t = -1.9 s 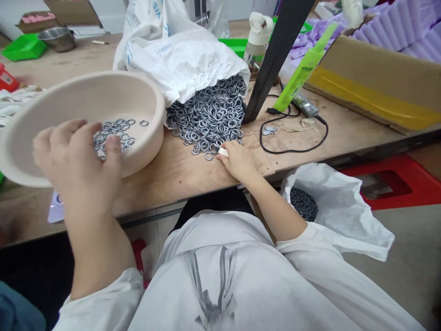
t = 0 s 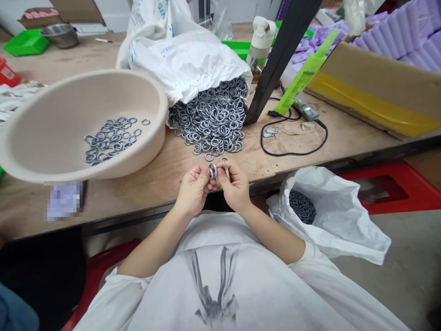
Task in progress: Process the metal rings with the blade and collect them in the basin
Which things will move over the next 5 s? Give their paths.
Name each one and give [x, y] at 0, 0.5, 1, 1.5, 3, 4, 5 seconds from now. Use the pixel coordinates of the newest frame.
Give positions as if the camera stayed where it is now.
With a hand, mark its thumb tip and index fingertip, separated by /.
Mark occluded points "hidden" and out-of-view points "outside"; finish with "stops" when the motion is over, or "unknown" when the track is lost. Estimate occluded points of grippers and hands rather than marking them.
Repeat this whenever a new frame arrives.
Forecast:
small blade with pale wrapped handle: [227, 173] [227, 174] [227, 174] [227, 176] [222, 178] [227, 180] [222, 180]
right hand: [218, 170]/[213, 169] [213, 172]/[224, 186] [214, 172]/[215, 179] [213, 175]/[213, 180] [210, 177]/[211, 181] [210, 179]/[214, 183] [208, 181]/[216, 184]

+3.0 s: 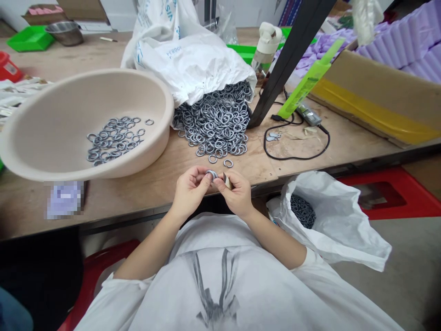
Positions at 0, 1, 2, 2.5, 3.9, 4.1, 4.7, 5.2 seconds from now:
right hand: [214, 179]/[215, 184] [214, 181]/[217, 185] [212, 183]/[220, 186] [215, 181]/[221, 186] [217, 182]/[211, 179] [218, 181]/[211, 178] [217, 180]/[217, 178] [218, 178]/[219, 176]

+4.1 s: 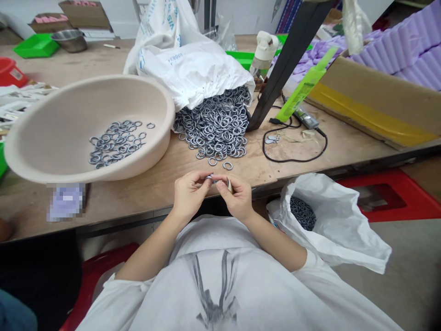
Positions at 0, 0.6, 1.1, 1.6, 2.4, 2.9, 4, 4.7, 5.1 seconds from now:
small blade with pale wrapped handle: [229, 185] [229, 184] [231, 181] [232, 180] [228, 176] [226, 173] [225, 182] [234, 176] [226, 176]
small bunch of metal rings: [210, 177] [211, 179] [214, 180] [214, 181] [214, 181] [215, 188] [210, 187] [204, 176] [204, 180]
left hand: [211, 179]/[213, 175] [210, 179]/[213, 175] [215, 179]/[215, 177] [221, 180]/[216, 180] [220, 178]/[218, 178] [222, 183]/[220, 183] [221, 188]/[211, 184] [206, 171]/[205, 177] [204, 171]/[207, 174]
right hand: [217, 183]/[211, 180] [217, 182]/[217, 180] [218, 180]/[219, 178] [221, 177]/[220, 180] [224, 177]/[227, 188] [223, 177]/[230, 190] [212, 185]/[213, 185] [220, 175]/[217, 178] [211, 177]/[209, 170]

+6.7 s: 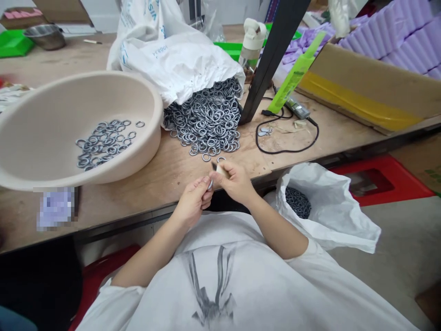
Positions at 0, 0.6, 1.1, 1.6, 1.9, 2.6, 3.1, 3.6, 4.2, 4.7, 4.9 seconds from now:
small blade with pale wrapped handle: [218, 169] [220, 168] [219, 173] [210, 187] [224, 171] [242, 152] [238, 157] [238, 158] [233, 151] [233, 152] [238, 147]
small bunch of metal rings: [209, 184] [205, 172] [203, 179] [204, 180] [199, 175] [192, 167] [190, 168] [185, 160] [184, 162] [187, 163] [188, 163]
single metal ring: [221, 160] [206, 169] hidden hidden hidden hidden hidden hidden hidden hidden hidden
left hand: [216, 175]/[208, 189] [208, 168]/[207, 174] [207, 171]/[204, 190] [208, 174]/[201, 190] [199, 171]/[198, 187] [191, 166]/[194, 169] [190, 165]/[191, 171] [185, 158]/[184, 164] [186, 160]/[182, 166] unknown
right hand: [209, 170]/[214, 173] [207, 170]/[214, 170] [215, 174]/[216, 182] [202, 189]/[219, 194] [232, 151]/[240, 167] [230, 149]/[236, 157] [232, 155]/[233, 158] [232, 155]/[232, 157] [230, 154]/[230, 148] stops

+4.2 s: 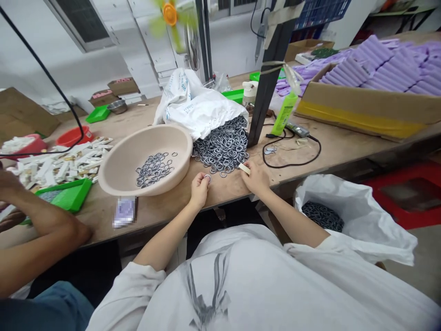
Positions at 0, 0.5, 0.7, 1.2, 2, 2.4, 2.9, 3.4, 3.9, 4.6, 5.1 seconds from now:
small blade with pale wrapped handle: [244, 168] [244, 169] [247, 166] [249, 168] [257, 157] [258, 157] [260, 157] [259, 159] [254, 157] stops
right hand: [242, 171]/[242, 167] [243, 171]/[243, 167] [243, 169]/[244, 165] [246, 170]/[247, 167] [254, 159]/[253, 157] [255, 159]/[253, 157] [256, 159]/[254, 158] [258, 164]/[256, 151] [245, 180]/[237, 175] [241, 201]/[226, 193] [243, 200]/[227, 197]

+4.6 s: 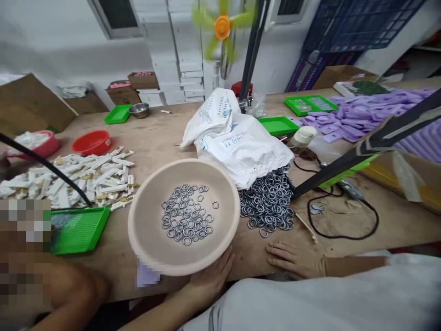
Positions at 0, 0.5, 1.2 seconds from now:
left hand: [215, 273]/[234, 256] [215, 271]/[235, 253] [222, 270]/[227, 250]

